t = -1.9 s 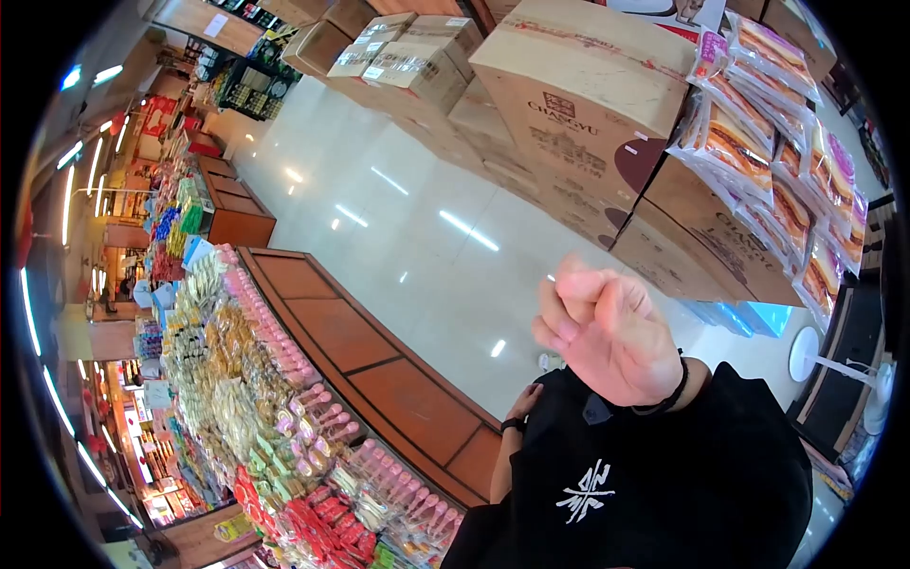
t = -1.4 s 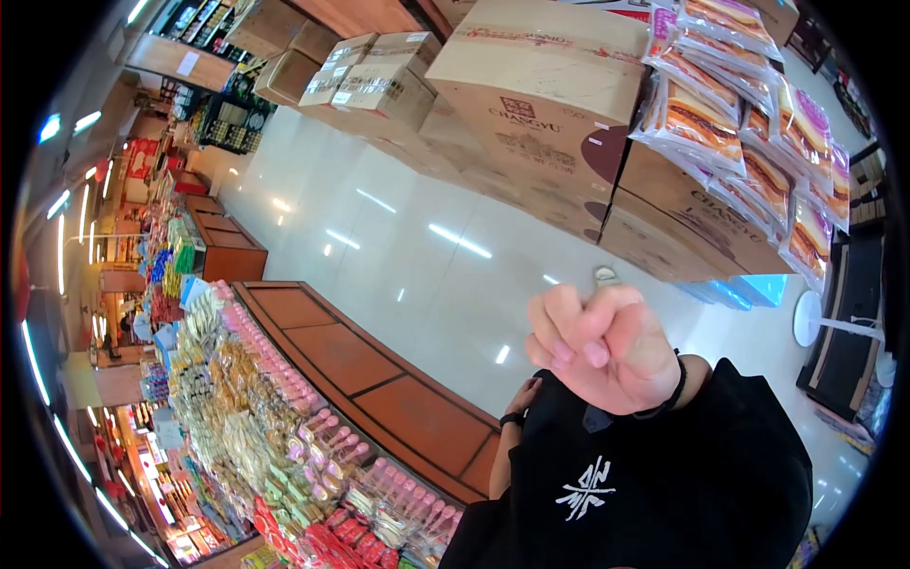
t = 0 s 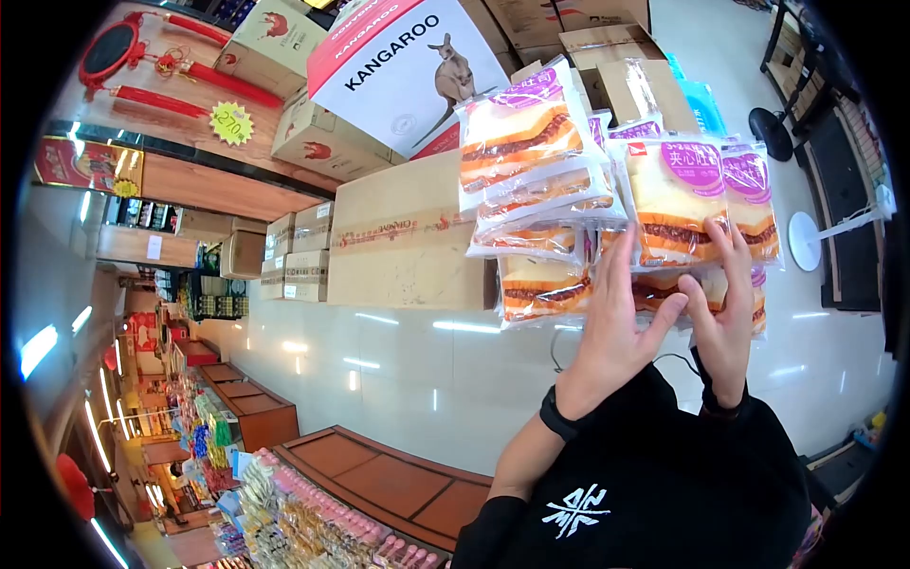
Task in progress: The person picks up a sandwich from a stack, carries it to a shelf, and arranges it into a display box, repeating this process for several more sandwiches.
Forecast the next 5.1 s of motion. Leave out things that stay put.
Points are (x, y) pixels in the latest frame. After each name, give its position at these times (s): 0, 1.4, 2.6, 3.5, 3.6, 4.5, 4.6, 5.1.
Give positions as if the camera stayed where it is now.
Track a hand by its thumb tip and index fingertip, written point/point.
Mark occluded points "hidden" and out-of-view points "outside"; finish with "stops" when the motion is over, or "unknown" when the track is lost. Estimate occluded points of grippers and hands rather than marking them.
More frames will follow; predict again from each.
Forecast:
packaged sandwich with purple label: (677, 202) outside outside outside outside outside stops
left hand: (680, 301)/(626, 225) outside/(466, 567) outside outside outside outside outside outside
right hand: (691, 281)/(711, 226) outside/(463, 554) outside/(464, 568) outside outside outside stops

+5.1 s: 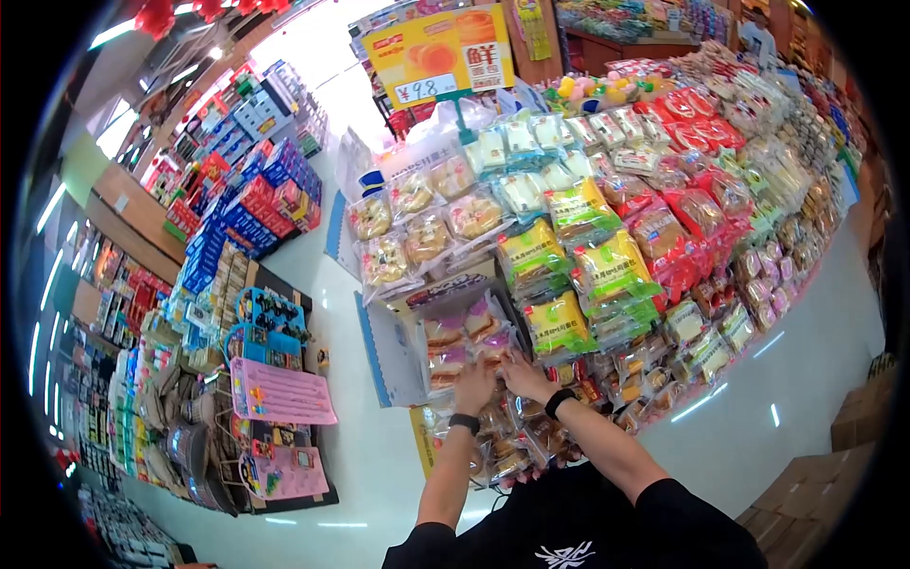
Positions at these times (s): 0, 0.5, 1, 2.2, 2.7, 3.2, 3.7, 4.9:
left hand: (491, 370)/(482, 354) (488, 371)/(471, 361) (432, 398)/(461, 385) (483, 464)/(453, 441) (501, 477)/(482, 458) (653, 525)/(656, 512) unknown
right hand: (504, 376)/(502, 354) (498, 368)/(504, 353) (537, 443)/(537, 421) (577, 458)/(578, 440) (618, 466)/(615, 458) (678, 516)/(676, 509) (732, 563)/(731, 559) unknown

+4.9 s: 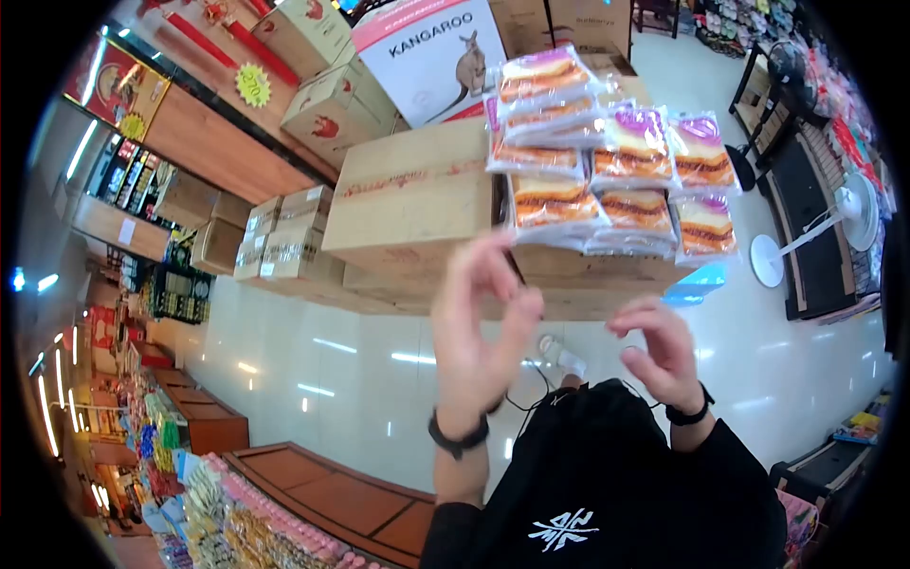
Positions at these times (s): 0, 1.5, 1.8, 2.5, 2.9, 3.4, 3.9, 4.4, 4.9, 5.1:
packaged sandwich with purple label: (542, 80) (533, 127) (626, 235) (648, 404) (606, 469) outside outside outside outside outside
left hand: (533, 292)/(497, 233) (557, 208)/(462, 157) (622, 351)/(530, 326) (641, 457)/(582, 427) (608, 499)/(553, 476) outside/(516, 561) outside outside outside outside
right hand: (621, 352)/(617, 324) (612, 186)/(650, 204) (688, 253)/(707, 246) (706, 401)/(722, 381) (674, 454)/(689, 425) outside/(549, 539) outside outside outside outside

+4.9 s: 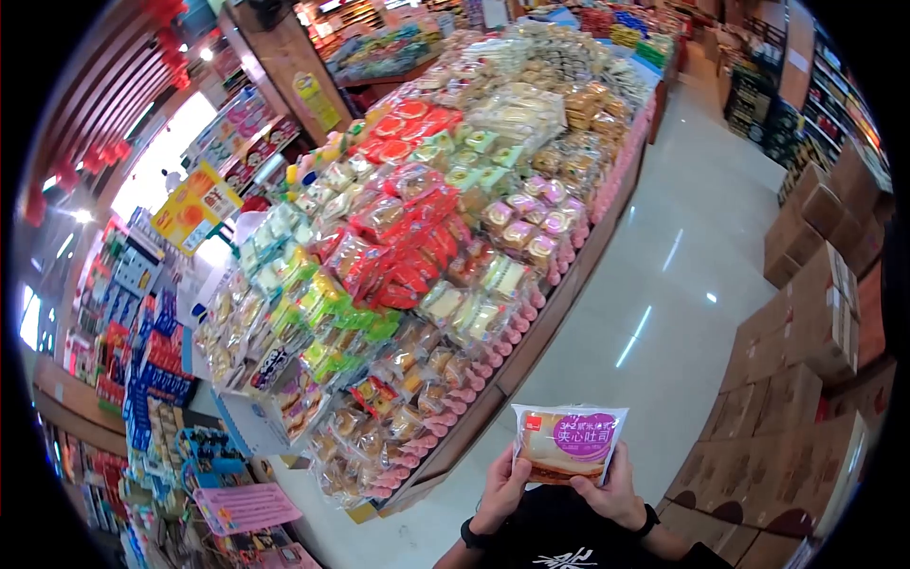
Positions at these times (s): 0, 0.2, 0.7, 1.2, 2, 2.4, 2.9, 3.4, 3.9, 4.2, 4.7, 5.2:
packaged sandwich with purple label: (567, 444) (554, 417) (535, 416) (440, 432) (290, 403) (287, 398) (279, 398) (277, 399) (277, 399) (277, 399) (277, 399) hidden
left hand: (523, 459)/(536, 436) (515, 435)/(524, 412) (512, 442)/(507, 424) (418, 460)/(414, 442) (293, 421)/(294, 416) (296, 418)/(276, 413) (285, 417)/(272, 404) (291, 448)/(280, 430) (309, 466)/(307, 462) (310, 484)/(308, 482) (462, 498)/(474, 489) (544, 483)/(554, 476)
right hand: (569, 481)/(597, 434) (571, 454)/(593, 400) (565, 432)/(561, 394) (463, 455)/(461, 421) (291, 416)/(292, 402) (291, 408)/(289, 399) (282, 410)/(279, 393) (379, 418)/(370, 414) (525, 461)/(522, 460) (537, 457)/(533, 457) (615, 486)/(611, 484) (622, 548)/(621, 545)

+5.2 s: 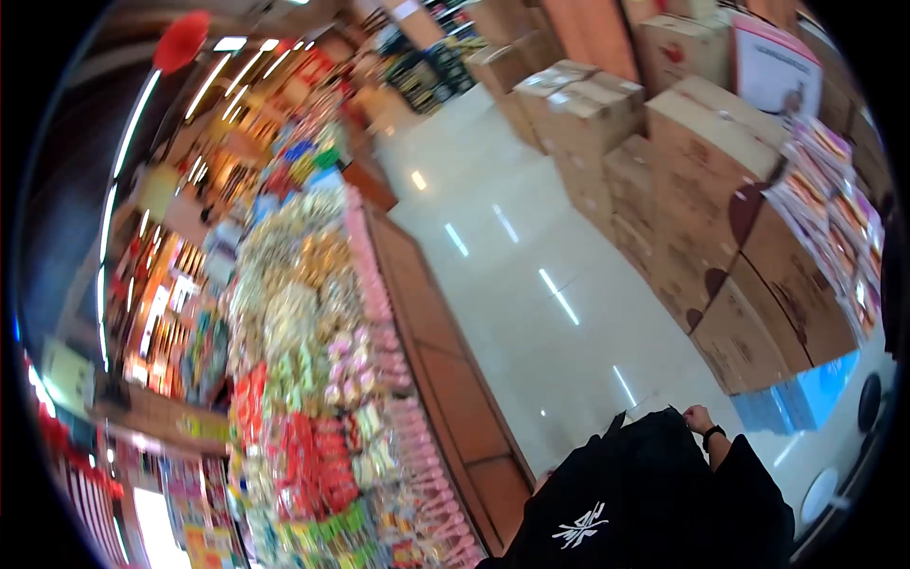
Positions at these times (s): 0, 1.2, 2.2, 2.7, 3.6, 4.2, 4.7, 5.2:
packaged sandwich with purple label: (822, 147) (822, 147) (818, 155) (832, 198) (779, 340) (751, 478) (721, 536) (685, 525)
left hand: (558, 476)/(561, 463) (767, 166)/(769, 154) (803, 138)/(800, 132) (822, 193)/(820, 182) (770, 358)/(756, 344) (752, 503)/(734, 498) (706, 562)/(707, 545) (666, 552)/(667, 535)
right hand: (685, 416)/(682, 416) (792, 243)/(790, 232) (821, 182)/(833, 166) (839, 229)/(840, 207) (802, 385)/(803, 333) (777, 471)/(771, 459) (743, 537)/(736, 526) (710, 528)/(705, 517)

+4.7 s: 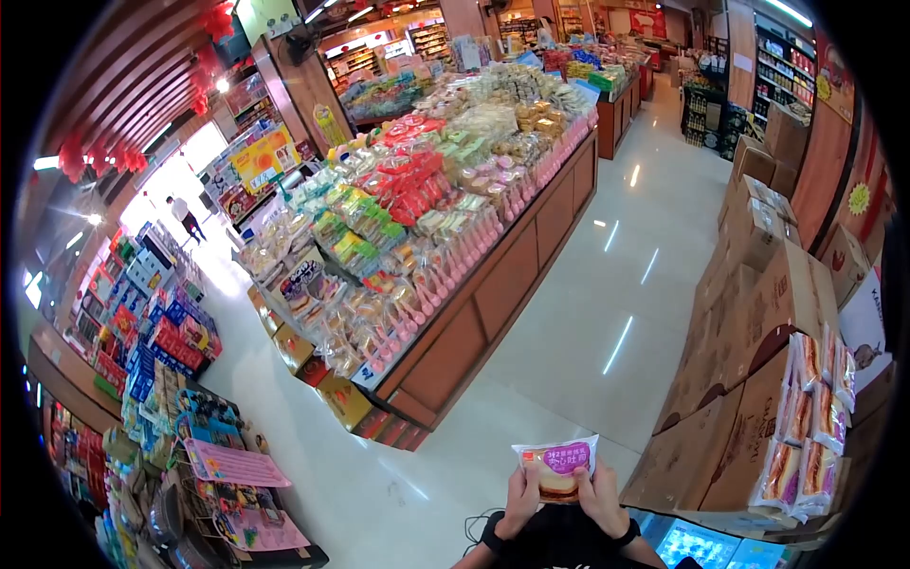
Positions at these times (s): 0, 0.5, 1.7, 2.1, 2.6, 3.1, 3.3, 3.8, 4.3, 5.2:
packaged sandwich with purple label: (556, 468) (558, 412) (550, 331) (496, 333) (414, 322) (388, 313) (377, 289) (355, 273) (312, 267) (314, 278)
left hand: (531, 464)/(544, 458) (531, 412)/(540, 410) (545, 348)/(539, 348) (492, 352)/(488, 353) (417, 345)/(407, 338) (390, 335)/(383, 327) (379, 312)/(373, 305) (361, 297)/(357, 294) (322, 293)/(320, 283) (324, 293)/(317, 282)
right hand: (577, 465)/(579, 458) (578, 414)/(581, 411) (563, 337)/(561, 340) (507, 348)/(506, 334) unknown

